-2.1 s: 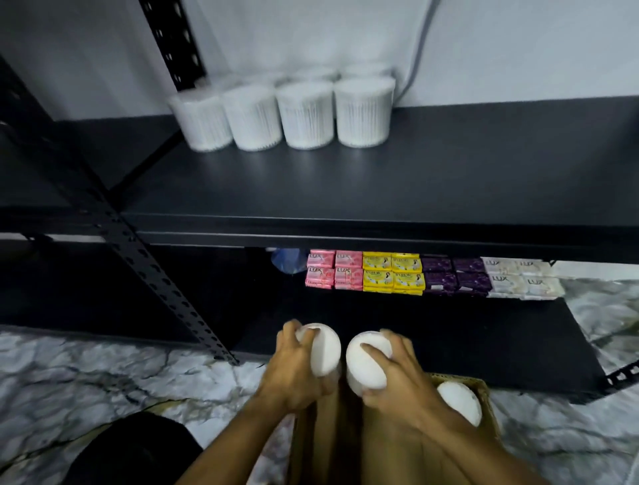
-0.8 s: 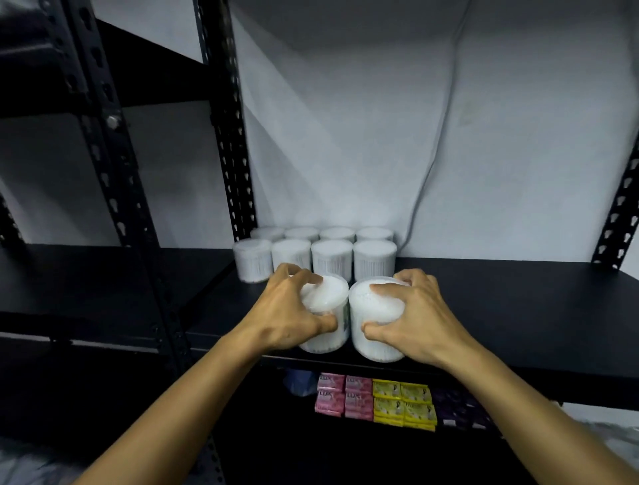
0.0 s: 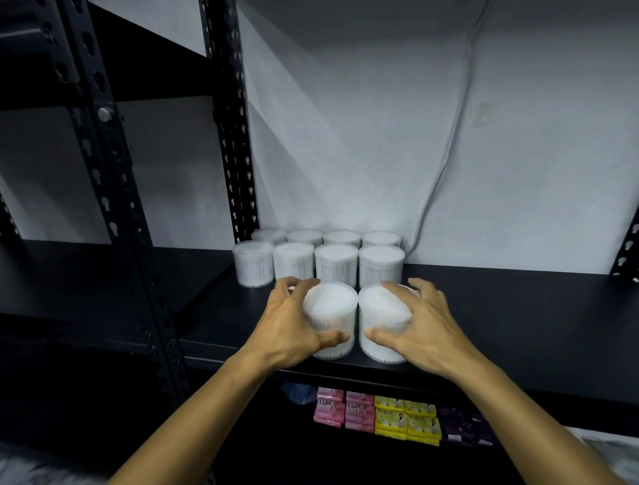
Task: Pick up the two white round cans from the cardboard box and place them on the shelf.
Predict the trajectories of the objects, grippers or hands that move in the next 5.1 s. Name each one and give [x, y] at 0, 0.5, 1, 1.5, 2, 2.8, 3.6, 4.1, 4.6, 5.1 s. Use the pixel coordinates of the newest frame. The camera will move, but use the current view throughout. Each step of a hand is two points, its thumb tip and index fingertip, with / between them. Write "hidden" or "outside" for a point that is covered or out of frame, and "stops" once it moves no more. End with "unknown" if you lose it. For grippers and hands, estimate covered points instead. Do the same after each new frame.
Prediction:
white round cotton bud can: [330, 319] [329, 306] [331, 292] stops
white round cotton bud can: [384, 321] [385, 311] [381, 295] stops
white round cotton bud can: hidden hidden hidden hidden hidden outside outside outside [312, 450] [250, 330]
white round cotton bud can: hidden hidden hidden hidden hidden outside outside outside [379, 456] [317, 331]
left hand: [350, 335]/[319, 278] [336, 324]/[309, 279] [338, 305]/[312, 267] [340, 306]/[313, 265] [361, 341]/[348, 309] outside outside outside outside/[307, 412] [262, 342]/[244, 286]
right hand: [366, 330]/[382, 278] [376, 325]/[397, 282] [372, 308]/[393, 269] [372, 307]/[393, 268] [415, 326]/[429, 291] outside outside outside outside/[374, 443] [303, 353]/[316, 307]

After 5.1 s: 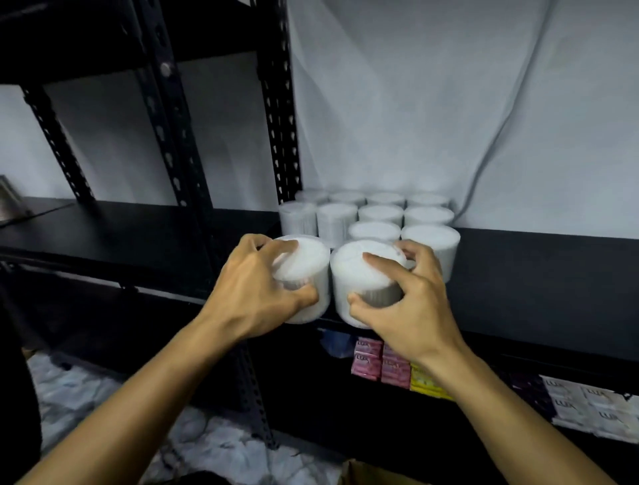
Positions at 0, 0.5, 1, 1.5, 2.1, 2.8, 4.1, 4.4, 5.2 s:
white round cotton bud can: [374, 233] [374, 233] [374, 233] [374, 233] [374, 233] [374, 233] [395, 253] [438, 267] [465, 281]
white round cotton bud can: [433, 247] [433, 247] [433, 247] [433, 247] [433, 247] [433, 247] [438, 260] [491, 280] [534, 291]
white round cotton bud can: [303, 277] [284, 270] [278, 269] [268, 254] [277, 238] stops
white round cotton bud can: [365, 281] [332, 277] [330, 272] [317, 256] [320, 243] [321, 241] [325, 244] stops
left hand: [314, 288]/[296, 237] [297, 275]/[275, 239] [294, 282]/[259, 240] [276, 264]/[254, 237] [283, 250]/[264, 222] [285, 249]/[265, 219] [402, 262]/[398, 231] [446, 279]/[441, 248] [507, 277]/[448, 211]
right hand: [351, 299]/[364, 259] [318, 284]/[339, 247] [314, 288]/[340, 245] [312, 284]/[319, 245] [322, 279]/[325, 240] [322, 277]/[328, 238] [432, 270]/[442, 234] [486, 295]/[494, 255] [537, 284]/[564, 238]

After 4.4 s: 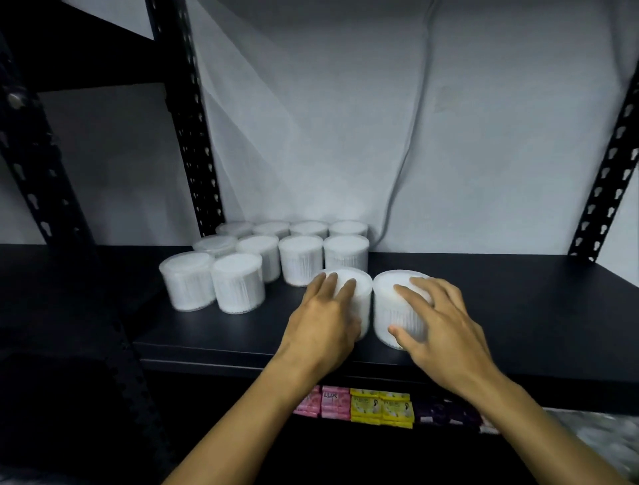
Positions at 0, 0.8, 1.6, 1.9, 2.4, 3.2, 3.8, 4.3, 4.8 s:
white round cotton bud can: [351, 298] [384, 310] [380, 310] [384, 312] stops
white round cotton bud can: [399, 307] [437, 315] [434, 314] [442, 315] stops
left hand: [355, 312]/[350, 279] [406, 306]/[353, 243] [408, 296]/[349, 247] [395, 306]/[363, 246] [410, 302]/[349, 245] [396, 314]/[350, 270] [383, 311]/[368, 279] stops
right hand: [392, 325]/[397, 284] [430, 311]/[452, 263] [417, 302]/[444, 254] [441, 313]/[433, 258] [432, 309]/[452, 259] [453, 315]/[464, 264] [467, 311]/[448, 284] stops

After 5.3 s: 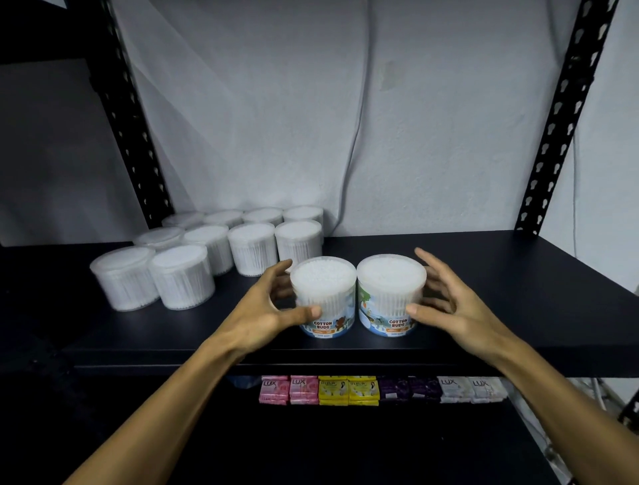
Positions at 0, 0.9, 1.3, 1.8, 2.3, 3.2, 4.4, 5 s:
white round cotton bud can: [324, 296] [343, 287] [402, 262] [464, 237] [472, 222] [471, 218] [465, 220] [465, 220]
white round cotton bud can: [389, 294] [404, 286] [458, 263] [512, 237] [515, 222] [511, 217] stops
left hand: [318, 315]/[294, 260] [340, 299]/[334, 265] [407, 270]/[394, 242] [468, 239]/[454, 218] [478, 222]/[464, 204] [478, 217]/[462, 200] [459, 199]/[442, 179] [264, 252]/[258, 225]
right hand: [409, 312]/[412, 249] [419, 292]/[414, 267] [472, 268]/[469, 246] [528, 236]/[523, 220] [530, 220]/[524, 206] [525, 216]/[520, 202] [526, 213]/[536, 179] [303, 234]/[302, 212]

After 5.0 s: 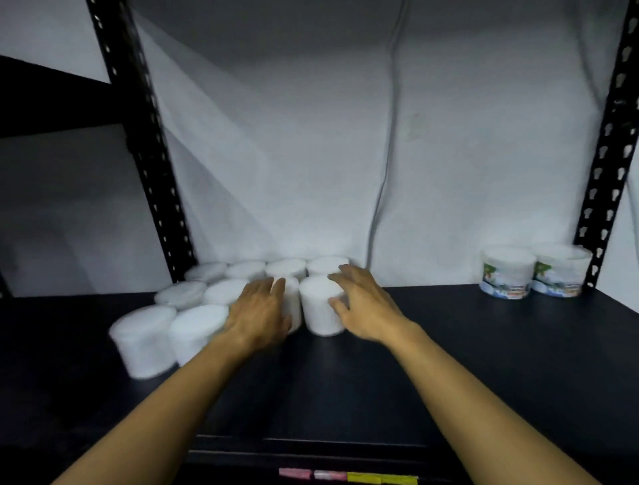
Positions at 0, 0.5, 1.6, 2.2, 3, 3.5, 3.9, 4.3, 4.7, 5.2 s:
white round cotton bud can: [287, 302] [290, 310] [332, 366] [332, 369] [337, 371] [337, 369] stops
white round cotton bud can: [323, 305] [330, 310] [395, 369] [405, 368] [410, 374] [408, 370] [409, 369] [409, 368] [414, 367] [415, 367]
left hand: [289, 313]/[283, 282] [288, 315]/[284, 296] [363, 365]/[295, 302] [355, 367]/[314, 289] [352, 384]/[331, 292] [361, 375]/[312, 298] [356, 379]/[317, 297] [358, 368]/[306, 301] [352, 378]/[314, 304] [356, 376]/[310, 308]
right hand: [331, 295]/[330, 269] [319, 312]/[316, 286] [370, 366]/[404, 305] [398, 371]/[391, 296] [407, 385]/[393, 303] [396, 373]/[411, 303] [409, 371]/[404, 303] [403, 374]/[418, 309] [429, 377]/[412, 314] [414, 374]/[428, 312]

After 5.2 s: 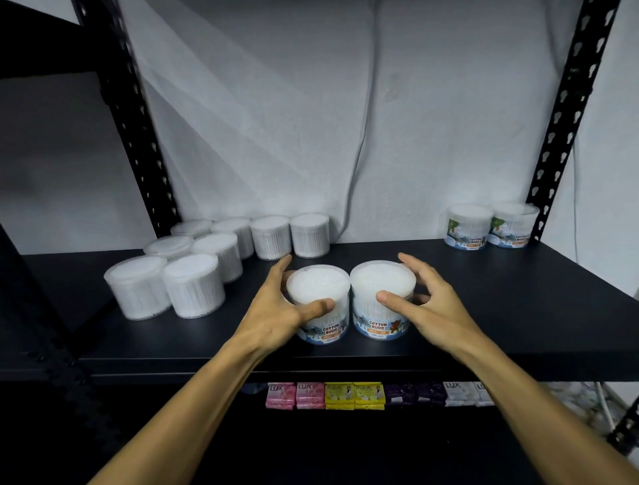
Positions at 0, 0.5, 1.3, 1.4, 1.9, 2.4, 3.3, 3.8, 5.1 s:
white round cotton bud can: [319, 304] [322, 303] [323, 303] [323, 303] [323, 303] [335, 296] [386, 238] [386, 232] [387, 230]
white round cotton bud can: [382, 300] [385, 299] [385, 299] [386, 299] [385, 298] [394, 292] [427, 237] [425, 230] [424, 228]
left hand: [332, 303]/[292, 252] [325, 309]/[303, 251] [323, 309]/[306, 250] [322, 309]/[306, 251] [321, 315]/[306, 259] [328, 307]/[324, 273] [383, 239]/[378, 220] [384, 233]/[378, 215] [387, 229]/[372, 206]
right hand: [379, 297]/[394, 252] [390, 297]/[393, 250] [396, 299]/[392, 251] [396, 298]/[392, 250] [403, 304]/[399, 255] [407, 300]/[401, 269] [439, 238]/[437, 222] [438, 229]/[434, 216] [439, 227]/[436, 208]

